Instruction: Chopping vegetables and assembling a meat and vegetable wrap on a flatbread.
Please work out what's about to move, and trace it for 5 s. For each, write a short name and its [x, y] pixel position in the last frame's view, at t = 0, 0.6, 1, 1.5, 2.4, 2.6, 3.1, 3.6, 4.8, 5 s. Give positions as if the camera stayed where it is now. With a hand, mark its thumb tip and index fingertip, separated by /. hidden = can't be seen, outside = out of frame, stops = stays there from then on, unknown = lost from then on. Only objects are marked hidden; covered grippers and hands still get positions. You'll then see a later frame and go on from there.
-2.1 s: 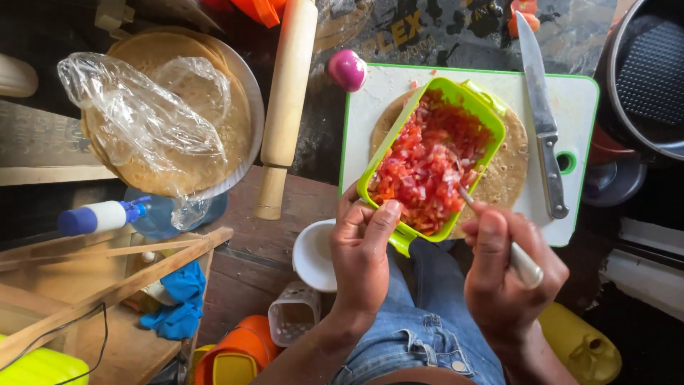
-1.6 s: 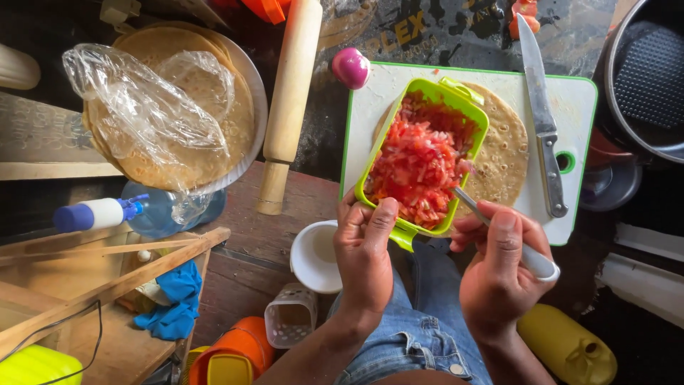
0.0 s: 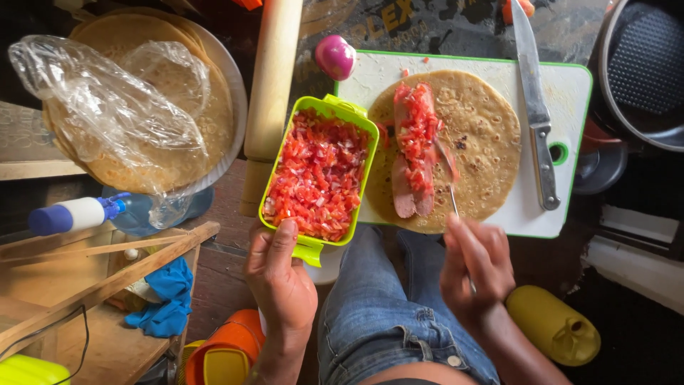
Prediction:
lime green container of chopped tomato and onion: [318, 173] [324, 173] [365, 185] [384, 185] [318, 182] [322, 182] [320, 186] [328, 185] [329, 195] [321, 202]
metal spoon: [454, 209] [435, 239] [437, 223] [435, 249] [439, 239] [430, 241] [435, 253] [445, 243] [452, 141] [456, 148]
left hand: [286, 226]/[291, 240] [290, 226]/[296, 239] [330, 237]/[332, 232] [355, 240]/[361, 241] [291, 239]/[298, 233] [294, 238]/[297, 223] [290, 239]/[295, 229] [298, 243]/[304, 243] [297, 246]/[300, 259] [289, 251]/[295, 260]
right hand: [450, 235]/[449, 220] [437, 277]/[433, 263] [444, 261]/[437, 250] [447, 267]/[434, 256] [429, 273]/[427, 264] [422, 272]/[420, 263] [426, 285]/[422, 276] [440, 285]/[438, 276] [451, 164]/[446, 154] [453, 169]/[451, 159]

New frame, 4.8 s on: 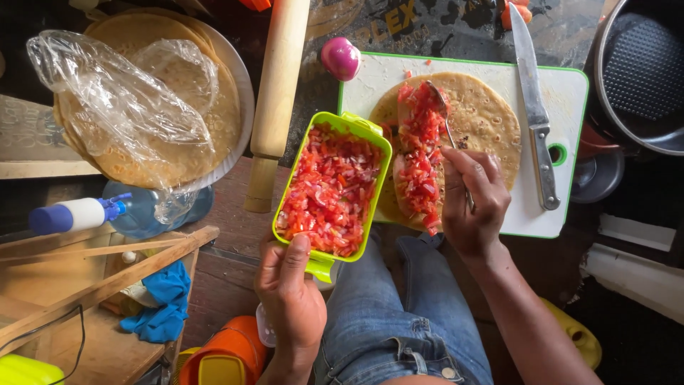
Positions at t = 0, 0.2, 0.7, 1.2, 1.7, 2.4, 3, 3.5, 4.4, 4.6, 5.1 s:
lime green container of chopped tomato and onion: [332, 188] [326, 196] [404, 54] outside outside stops
metal spoon: [452, 141] [456, 148] [448, 109] [437, 27] stops
left hand: [300, 241]/[303, 254] [291, 246]/[297, 255] [344, 94]/[349, 83] outside [312, 156]/[301, 135] outside outside outside outside outside outside
right hand: [451, 161]/[446, 152] [453, 167]/[451, 157] [459, 130]/[477, 104] [557, 155]/[579, 136] [409, 183]/[409, 167] outside outside outside outside outside outside

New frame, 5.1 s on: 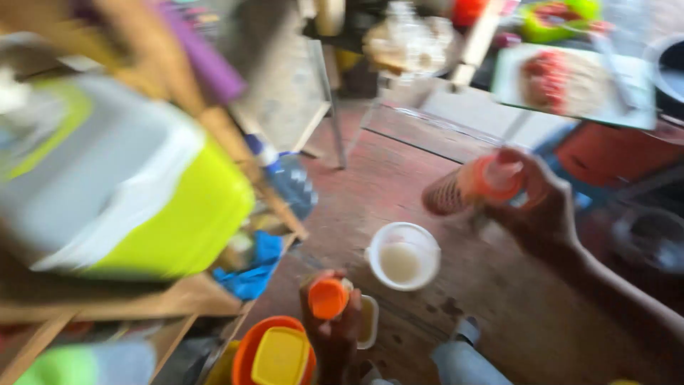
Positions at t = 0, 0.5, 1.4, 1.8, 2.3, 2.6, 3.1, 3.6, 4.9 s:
spice shaker with orange cap: [329, 298] [609, 155] [628, 23] [646, 34] outside [623, 5] [621, 19] outside outside
red checkered sauce squeeze bottle: [473, 184] outside outside stops
left hand: [352, 295]/[332, 280] [613, 173]/[597, 149] [637, 42]/[614, 32] [655, 48]/[635, 26] [596, 49]/[584, 39] [505, 61]/[501, 60] [503, 64]/[503, 63] [509, 59]/[510, 59] [533, 29]/[535, 30]
right hand: [475, 203]/[496, 157] outside outside [640, 67]/[648, 55] [661, 21]/[658, 14] [618, 27]/[610, 3] [623, 40]/[608, 24] outside [642, 5]/outside

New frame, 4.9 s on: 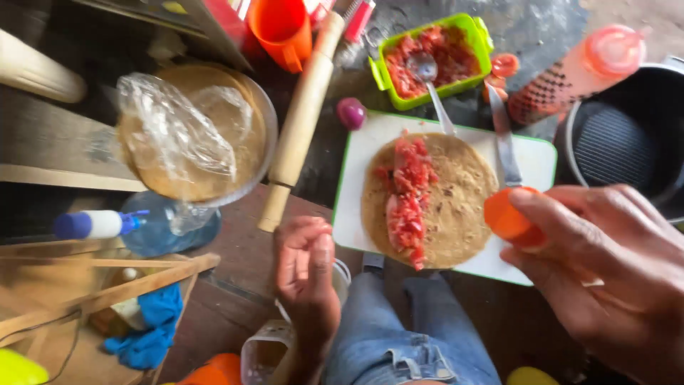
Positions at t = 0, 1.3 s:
spice shaker with orange cap: [529, 225] [479, 131]
right hand: [492, 238]/[485, 201] [463, 151]/[462, 112]

